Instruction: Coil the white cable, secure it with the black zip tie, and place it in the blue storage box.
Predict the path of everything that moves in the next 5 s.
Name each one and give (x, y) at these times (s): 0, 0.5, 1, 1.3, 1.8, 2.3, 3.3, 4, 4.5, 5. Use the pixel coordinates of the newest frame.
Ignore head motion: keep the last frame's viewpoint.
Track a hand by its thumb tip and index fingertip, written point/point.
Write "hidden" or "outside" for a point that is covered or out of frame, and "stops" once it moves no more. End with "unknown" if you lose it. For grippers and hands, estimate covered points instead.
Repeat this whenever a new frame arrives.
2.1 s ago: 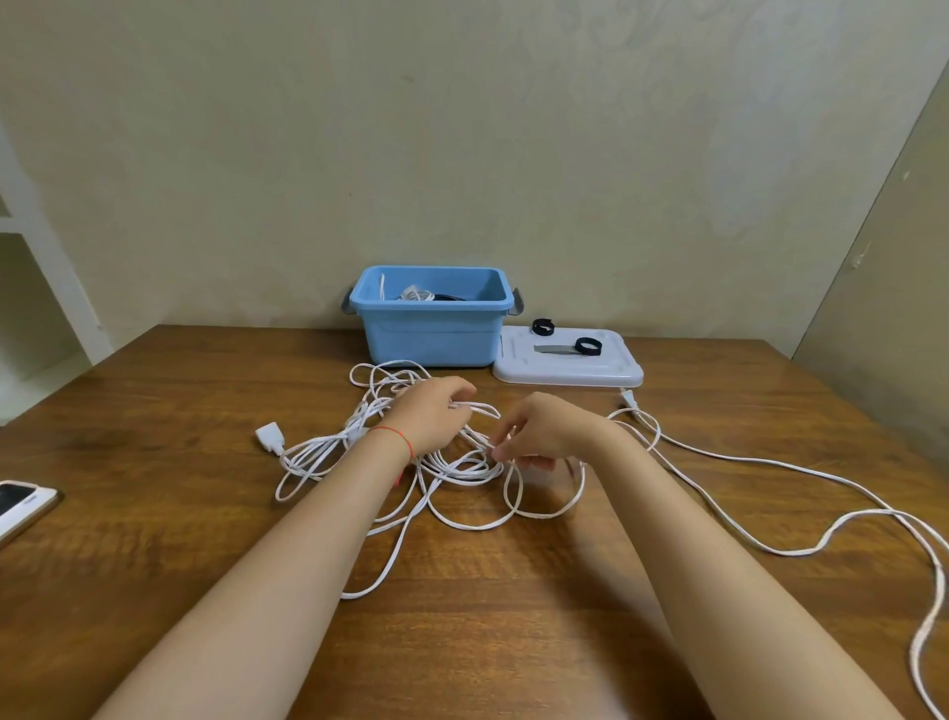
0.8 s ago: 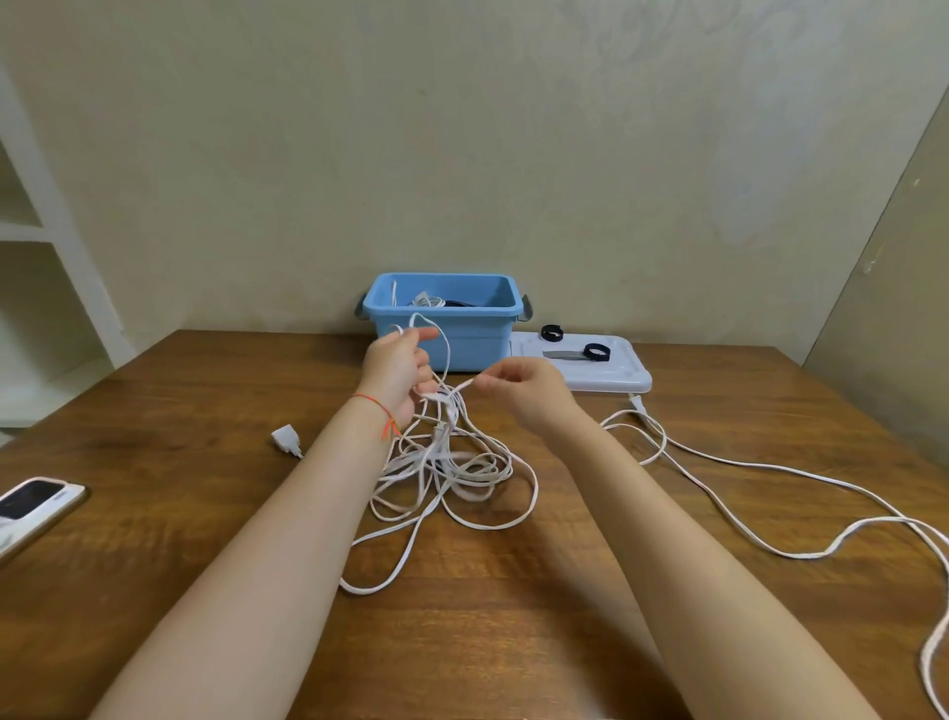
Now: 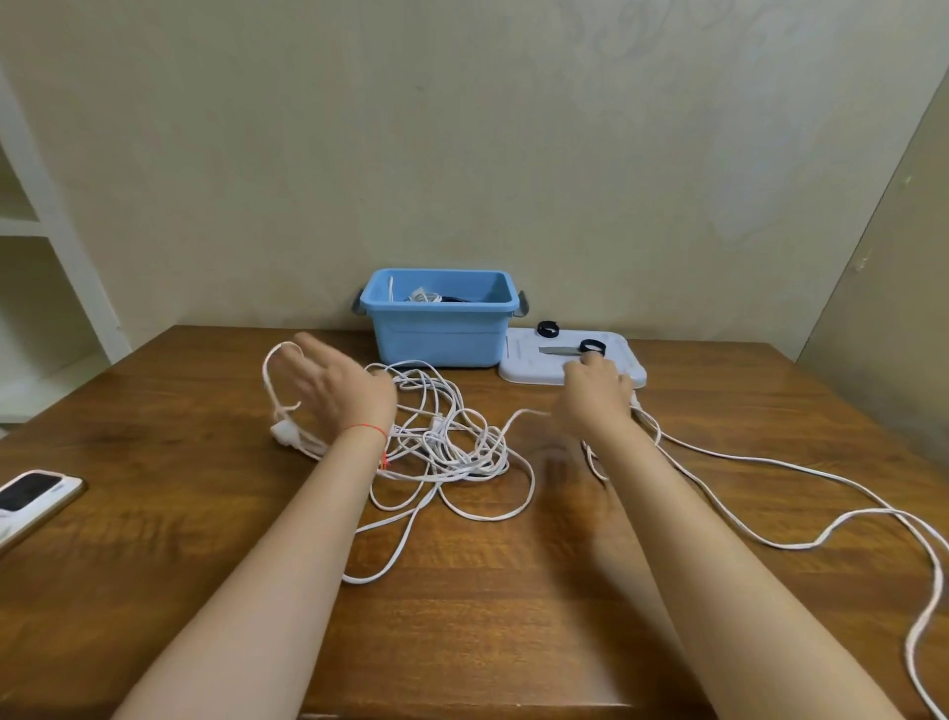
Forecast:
long white cable: (526, 413) (479, 453) (492, 400) (513, 377) (525, 395) (538, 353) (528, 391) (535, 403) (492, 413) (495, 391)
white cable with wide connector: (430, 442) (430, 442) (430, 442) (430, 442) (430, 442) (453, 433) (464, 446) (465, 456) stops
left hand: (372, 372)/(297, 342) (453, 381)/(454, 378) (486, 397)/(471, 398) (488, 420)/(474, 420) (467, 401)/(466, 402) (372, 365)/(382, 362) (432, 380)/(451, 373) (486, 423)/(487, 416) (482, 416)/(484, 413) (474, 407)/(459, 425)
right hand: (570, 401)/(562, 377) (471, 460)/(480, 447) (503, 387)/(502, 393) (542, 370)/(532, 382) (565, 392)/(542, 385) (610, 355)/(586, 366) (555, 385)/(543, 388) (580, 410)/(576, 391) (508, 415)/(498, 391) (512, 388)/(511, 385)

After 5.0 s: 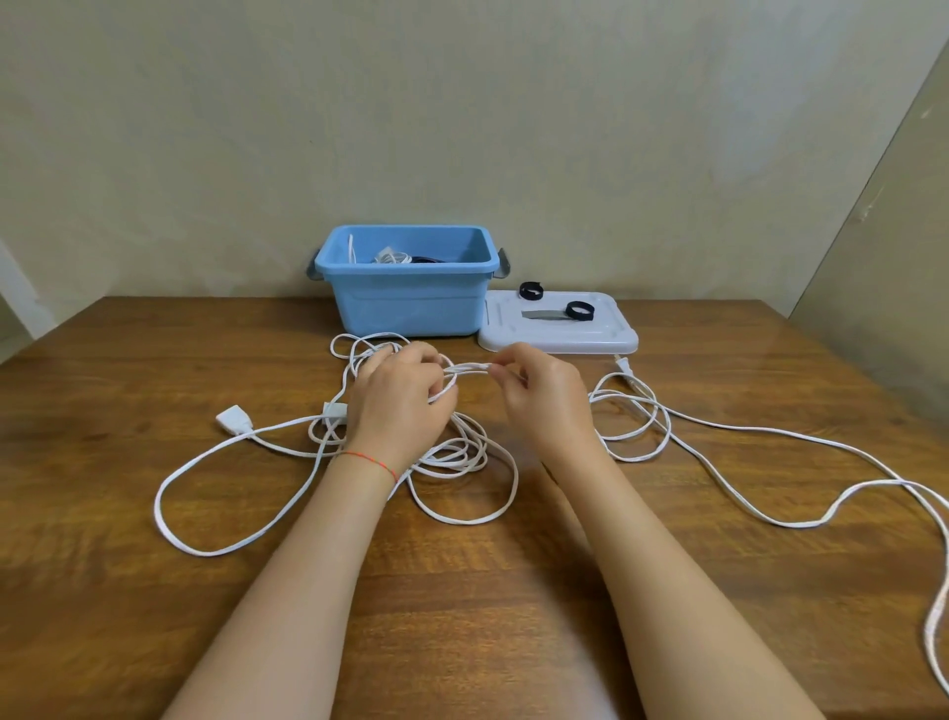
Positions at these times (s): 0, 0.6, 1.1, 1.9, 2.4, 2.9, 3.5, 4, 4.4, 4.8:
long white cable: (474, 367) (480, 356) (468, 370) (528, 361) (504, 384) (505, 367) (550, 380) (608, 404) (606, 396) (626, 413)
left hand: (452, 385)/(434, 407) (448, 365)/(460, 360) (457, 396)/(467, 374) (412, 373)/(413, 331) (504, 384)/(504, 351) (489, 401)/(492, 398) (439, 334)/(426, 353) (487, 346)/(475, 360) (437, 335)/(416, 365) (504, 333)/(491, 351)
right hand: (494, 362)/(493, 359) (497, 357)/(492, 358) (484, 366)/(470, 376) (587, 364)/(579, 353) (523, 362)/(501, 365) (557, 340)/(535, 329) (595, 370)/(618, 336) (501, 362)/(493, 345) (663, 360)/(651, 347) (519, 357)/(515, 350)

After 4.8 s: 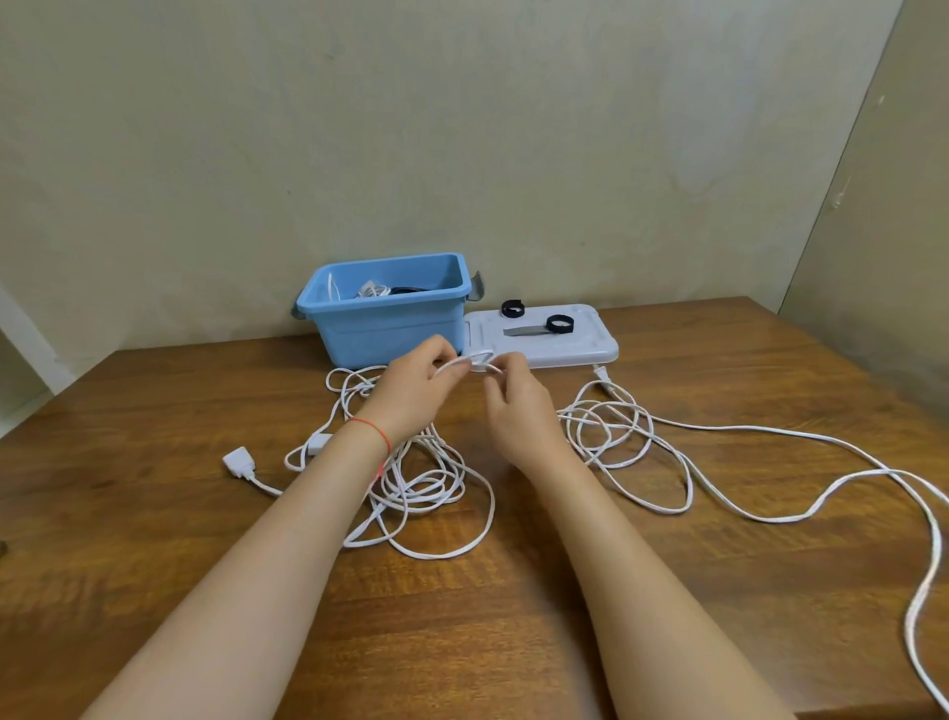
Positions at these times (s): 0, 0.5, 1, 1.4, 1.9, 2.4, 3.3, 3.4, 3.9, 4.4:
long white cable: (593, 423) (576, 412) (637, 425) (664, 432) (642, 429) (630, 425) (616, 426) (617, 427) (644, 432) (632, 433)
left hand: (468, 356)/(458, 373) (344, 377)/(355, 366) (521, 389)/(529, 355) (462, 362)/(449, 391) (479, 391)/(469, 421) (466, 394)/(458, 430) (478, 412)/(471, 420) (461, 401)/(461, 410) (391, 394)/(390, 423) (441, 394)/(452, 417)
right hand: (486, 377)/(484, 370) (615, 355)/(603, 362) (520, 362)/(511, 380) (604, 358)/(599, 355) (520, 387)/(487, 388) (486, 405)/(482, 403) (476, 393)/(468, 387) (477, 393)/(473, 389) (562, 390)/(550, 378) (492, 382)/(484, 369)

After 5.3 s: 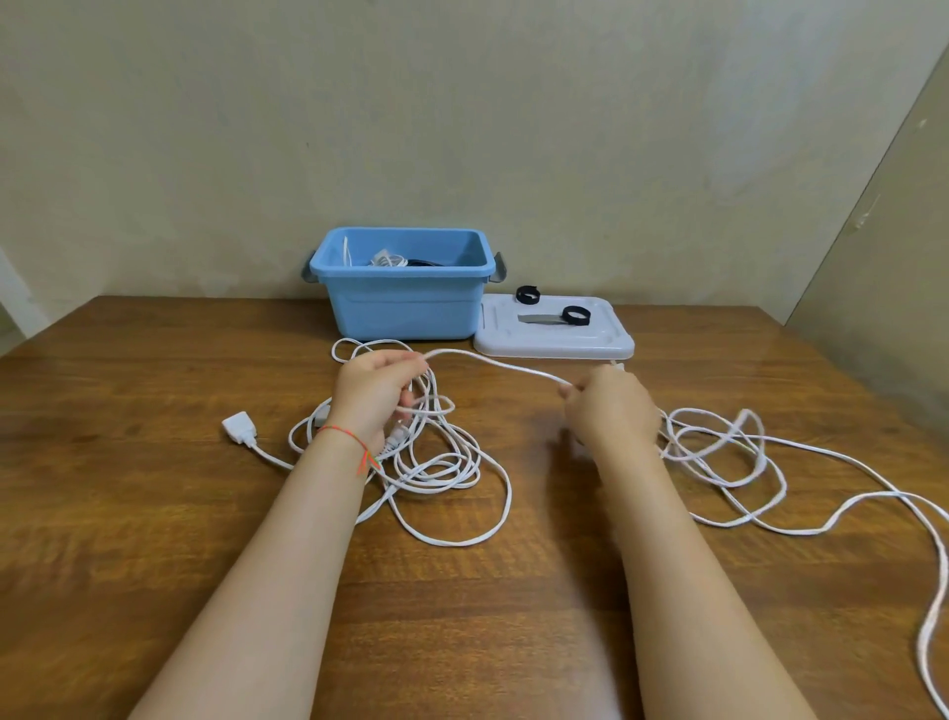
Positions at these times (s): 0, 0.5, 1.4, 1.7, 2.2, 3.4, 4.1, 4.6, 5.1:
long white cable: (697, 445) (676, 442) (686, 446) (697, 443) (676, 440) (669, 441) (673, 436) (611, 430) (608, 431)
white cable with wide connector: (423, 463) (423, 463) (423, 463) (423, 463) (423, 463) (389, 440) (394, 432) (366, 437) (340, 443)
left hand: (420, 360)/(423, 357) (471, 367)/(470, 364) (454, 379)/(459, 397) (435, 351)/(439, 368) (463, 374)/(460, 387) (395, 353)/(391, 376) (415, 345)/(417, 348) (326, 339)/(327, 320) (519, 319)/(519, 352)
right hand: (577, 382)/(585, 391) (484, 379)/(471, 378) (546, 345)/(538, 349) (612, 350)/(604, 349) (496, 382)/(486, 336) (480, 297)/(463, 307) (432, 341)/(441, 342) (590, 236)/(569, 246) (510, 293)/(508, 307)

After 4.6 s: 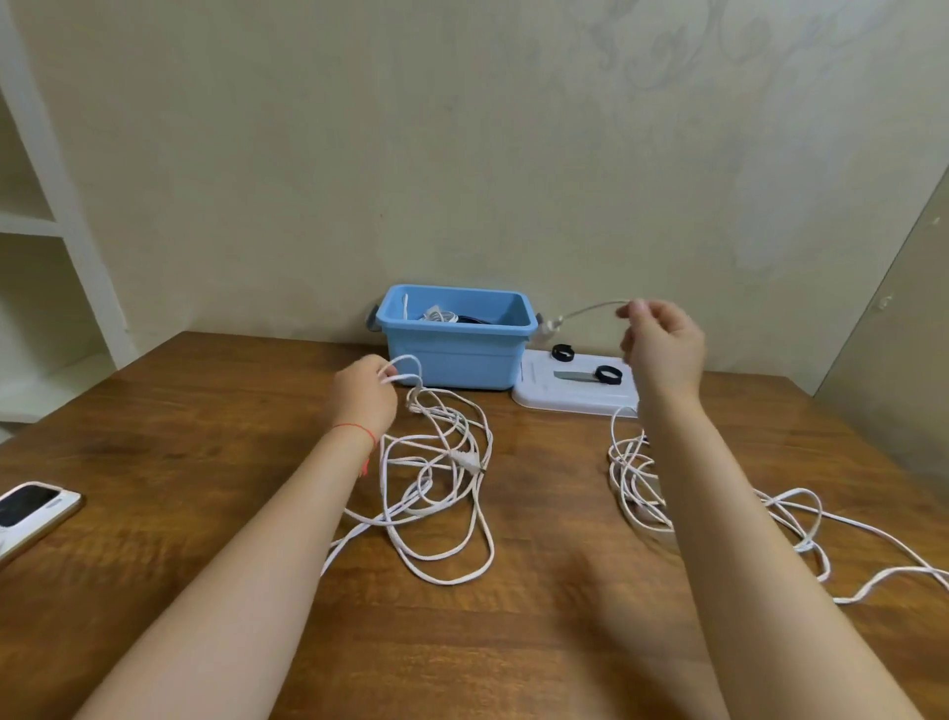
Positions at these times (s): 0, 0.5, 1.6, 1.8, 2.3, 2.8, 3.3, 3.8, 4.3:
long white cable: (645, 482) (644, 483) (682, 488) (694, 490) (699, 491) (699, 490) (701, 494) (720, 500) (711, 504)
left hand: (390, 382)/(390, 366) (566, 377)/(565, 406) (520, 417)/(539, 425) (527, 412)/(529, 451) (516, 405)/(507, 436) (529, 419)/(537, 439) (521, 419)/(520, 442) (441, 411)/(441, 423) (512, 395)/(522, 413)
right hand: (630, 310)/(611, 317) (558, 354)/(556, 365) (517, 467)/(514, 457) (528, 437)/(561, 451) (545, 414)/(539, 430) (579, 389)/(575, 412) (562, 409)/(561, 426) (589, 449)/(595, 447) (549, 466)/(541, 478)

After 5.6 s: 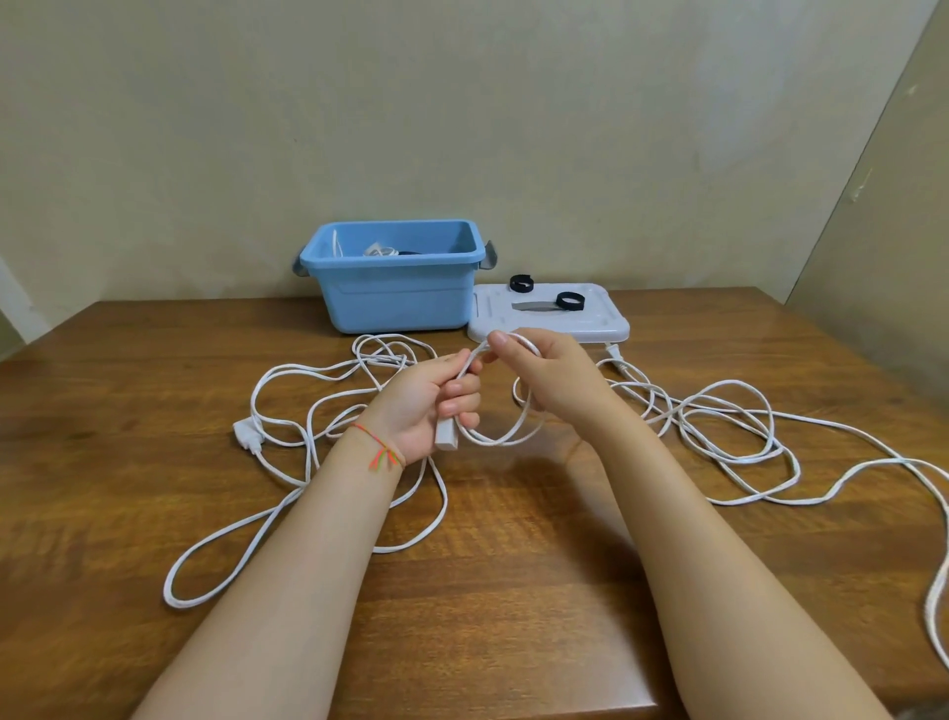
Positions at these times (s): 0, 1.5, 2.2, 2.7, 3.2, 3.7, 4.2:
long white cable: (667, 408) (678, 414) (677, 418) (667, 418) (675, 411) (694, 419) (679, 416)
left hand: (472, 351)/(480, 368) (410, 322)/(426, 338) (484, 330)/(473, 375) (481, 349)/(492, 368) (409, 329)/(415, 346) (466, 349)/(466, 371) (490, 353)/(488, 375)
right hand: (496, 325)/(487, 361) (520, 389)/(516, 392) (494, 327)/(499, 349) (508, 321)/(512, 363) (482, 403)/(486, 421) (491, 371)/(498, 368) (482, 359)/(500, 348)

